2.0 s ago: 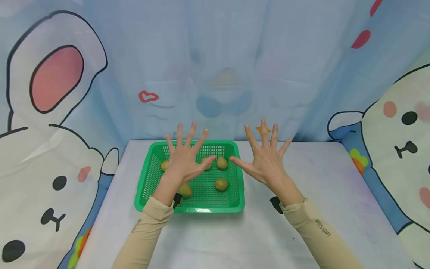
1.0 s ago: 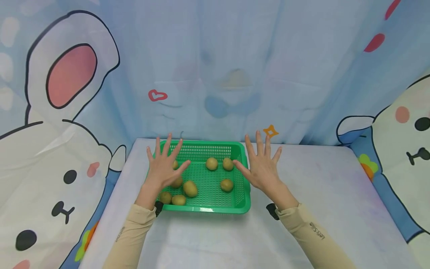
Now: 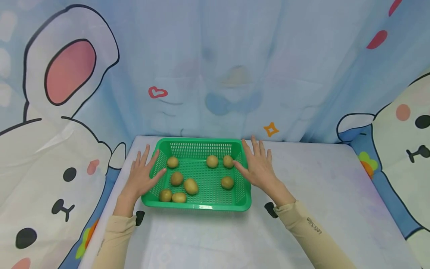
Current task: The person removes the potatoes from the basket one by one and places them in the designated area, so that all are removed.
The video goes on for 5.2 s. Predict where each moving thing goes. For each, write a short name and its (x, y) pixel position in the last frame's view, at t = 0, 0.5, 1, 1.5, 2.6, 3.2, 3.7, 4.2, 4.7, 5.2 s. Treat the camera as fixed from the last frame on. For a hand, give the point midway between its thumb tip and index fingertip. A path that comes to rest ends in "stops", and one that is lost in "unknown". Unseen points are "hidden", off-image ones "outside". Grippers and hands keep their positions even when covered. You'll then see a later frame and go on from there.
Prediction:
round pale yellow potato: (212, 161) (212, 161) (212, 161) (212, 161) (209, 162) (209, 162) (222, 151) (251, 143) (262, 158) (263, 166)
left hand: (175, 159) (178, 169) (178, 170) (177, 170) (175, 169) stops
right hand: (250, 151) (242, 148) (233, 145) (227, 150) (220, 156) (220, 156) (235, 146) (263, 140) (275, 154) (276, 161)

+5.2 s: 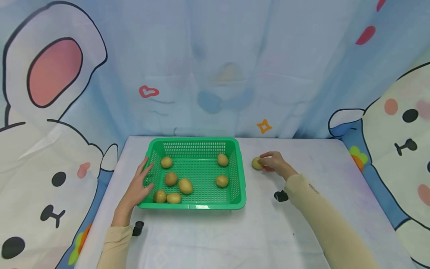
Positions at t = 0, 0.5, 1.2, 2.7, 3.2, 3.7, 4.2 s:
small yellow-brown potato: (223, 160) (223, 160) (223, 160) (221, 163) (220, 164) (218, 158) (241, 148)
right hand: (270, 158) (272, 157) (247, 141) (232, 155) (232, 158) (227, 152) (249, 142)

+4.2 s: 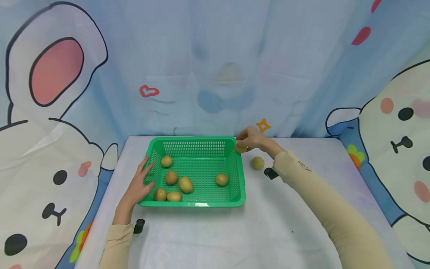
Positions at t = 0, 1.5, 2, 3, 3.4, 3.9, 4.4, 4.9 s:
small yellow-brown potato: (241, 146) (277, 165) stops
right hand: (248, 141) (285, 158) (285, 156) (232, 151) (221, 164) (220, 169) (228, 176) (226, 177)

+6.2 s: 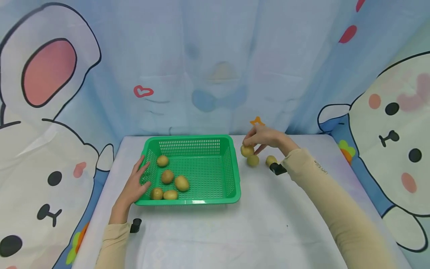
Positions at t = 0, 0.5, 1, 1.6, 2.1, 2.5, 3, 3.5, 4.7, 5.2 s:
round golden potato: (247, 150) (278, 152) (289, 164) stops
right hand: (255, 144) (287, 147) (301, 157) (299, 158) (289, 147) (263, 141) (220, 149) (197, 165) (190, 176) (192, 174)

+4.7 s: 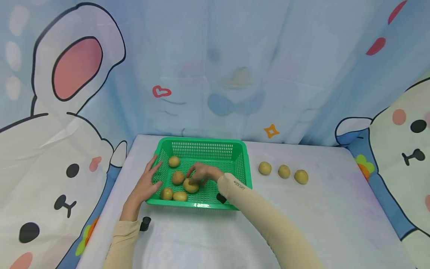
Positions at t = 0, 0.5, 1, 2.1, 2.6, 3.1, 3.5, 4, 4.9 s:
large oval yellow potato: (191, 185) (193, 185) (210, 175) (266, 170) (273, 189) (273, 195) stops
right hand: (200, 179) (202, 177) (219, 170) (275, 165) (280, 182) (279, 187) (281, 183) (274, 162) (201, 167)

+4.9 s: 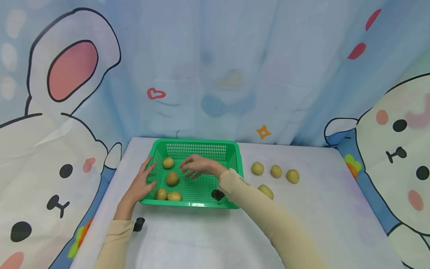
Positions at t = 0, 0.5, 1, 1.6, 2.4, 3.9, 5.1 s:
round darker brown potato: (172, 179) (172, 179) (172, 179) (171, 178) (186, 169) (286, 187) (287, 197)
right hand: (195, 167) (184, 173) (185, 171) (182, 172) (199, 163) (297, 181) (291, 172)

